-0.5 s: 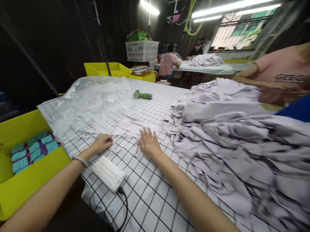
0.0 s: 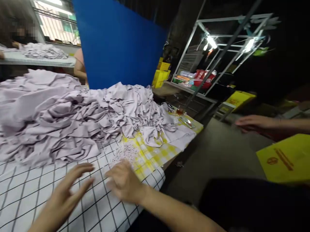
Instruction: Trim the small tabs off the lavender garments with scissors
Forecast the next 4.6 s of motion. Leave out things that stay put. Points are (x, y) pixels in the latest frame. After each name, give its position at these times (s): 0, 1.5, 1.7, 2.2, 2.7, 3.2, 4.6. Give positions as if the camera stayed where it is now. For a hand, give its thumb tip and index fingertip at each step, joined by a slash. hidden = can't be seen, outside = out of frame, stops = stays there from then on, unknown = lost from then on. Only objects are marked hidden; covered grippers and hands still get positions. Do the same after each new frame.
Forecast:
lavender strappy garment: hidden (118, 207) (83, 201) (77, 210) (74, 215) (67, 220) (68, 216)
left hand: (107, 173)/(108, 165) (72, 219)/(66, 207) (40, 214)/(35, 200) (106, 218)/(113, 214) (122, 213)/(125, 212) (127, 199)/(126, 191) (110, 208)/(113, 211)
right hand: (110, 180)/(108, 173) (141, 170)/(138, 157) (106, 164)/(103, 157) outside (154, 211)/(149, 206) (134, 173)/(134, 181) (116, 214)/(118, 220)

